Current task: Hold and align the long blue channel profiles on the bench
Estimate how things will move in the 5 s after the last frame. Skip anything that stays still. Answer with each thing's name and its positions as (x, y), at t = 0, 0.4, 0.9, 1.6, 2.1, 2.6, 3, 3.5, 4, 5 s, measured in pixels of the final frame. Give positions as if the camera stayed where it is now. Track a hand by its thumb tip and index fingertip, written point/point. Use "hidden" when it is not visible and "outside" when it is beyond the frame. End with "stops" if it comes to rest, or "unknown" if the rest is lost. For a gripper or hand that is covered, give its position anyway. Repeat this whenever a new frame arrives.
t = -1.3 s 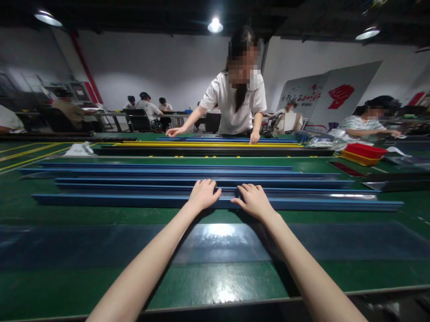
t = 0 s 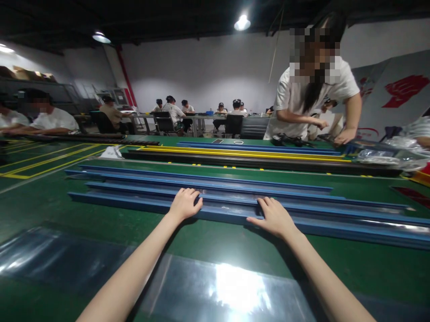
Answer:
long blue channel profile: (191, 181) (191, 181) (191, 181) (191, 181) (212, 171) (214, 170) (219, 159) (204, 184) (173, 219) (160, 245)
long blue channel profile: (232, 213) (233, 205) (237, 203) (236, 202) (230, 205) stops
left hand: (201, 199)/(200, 197) (198, 190)/(199, 189) (198, 187)/(198, 188) (205, 183)/(201, 184) (217, 181)/(218, 170) (214, 182)/(217, 170) (212, 173)/(217, 156) (198, 195)/(208, 170) (182, 226)/(194, 194) (264, 251)/(255, 219)
right hand: (248, 218)/(255, 202) (241, 207)/(250, 194) (240, 205)/(247, 192) (249, 193)/(251, 187) (252, 183)/(251, 175) (246, 182)/(250, 173) (250, 171)/(259, 157) (250, 196)/(262, 177) (237, 230)/(249, 208) (281, 248)/(281, 223)

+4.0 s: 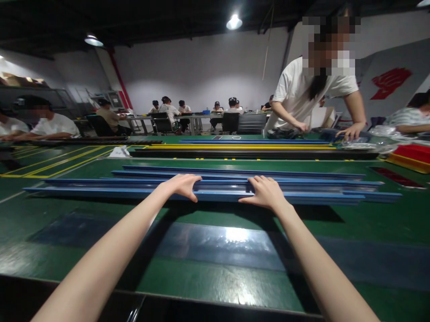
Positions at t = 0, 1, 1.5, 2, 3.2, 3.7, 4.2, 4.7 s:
long blue channel profile: (191, 191) (184, 204) (179, 202) (168, 202) (166, 197) (164, 197) (161, 196) (158, 198)
left hand: (195, 202)/(202, 179) (262, 215)/(253, 195) (245, 211)/(237, 193) (233, 207)/(228, 192) (232, 205)/(230, 191) (238, 203)/(232, 192) (233, 195)/(229, 194) (232, 197)/(229, 195)
right hand: (239, 201)/(248, 185) (275, 212)/(274, 195) (275, 210)/(275, 195) (279, 209)/(284, 196) (271, 207)/(277, 195) (253, 207)/(262, 195) (254, 205)/(258, 195) (261, 202)/(261, 197)

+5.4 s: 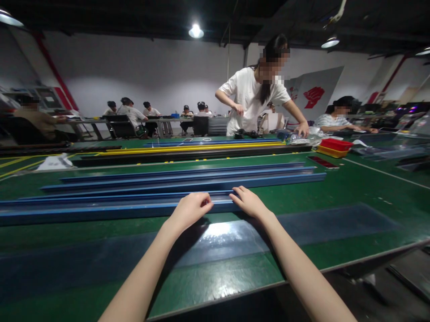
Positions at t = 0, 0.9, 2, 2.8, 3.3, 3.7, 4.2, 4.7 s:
long blue channel profile: (124, 208) (118, 209) (116, 208) stops
clear plastic film sleeve: (205, 244) (207, 241) (214, 226) (221, 222) (269, 211) (288, 213) (290, 219) (297, 218)
left hand: (211, 205)/(209, 208) (205, 234)/(202, 230) (209, 207)/(211, 210) (207, 202)/(208, 203) (207, 198)/(215, 186) (199, 198)/(207, 197) (204, 200)/(208, 198) (214, 205)/(213, 196)
right hand: (231, 195)/(231, 191) (231, 195)/(231, 191) (224, 202)/(228, 207) (227, 203)/(228, 205) (243, 186)/(240, 186) (250, 185)/(249, 185) (229, 195)/(227, 187) (231, 193)/(230, 186)

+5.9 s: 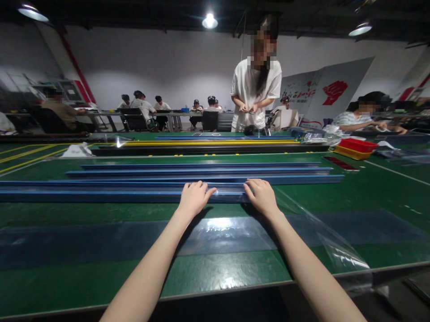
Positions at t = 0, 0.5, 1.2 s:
left hand: (215, 189)/(207, 191) (210, 187)/(201, 189) (226, 202)/(225, 189)

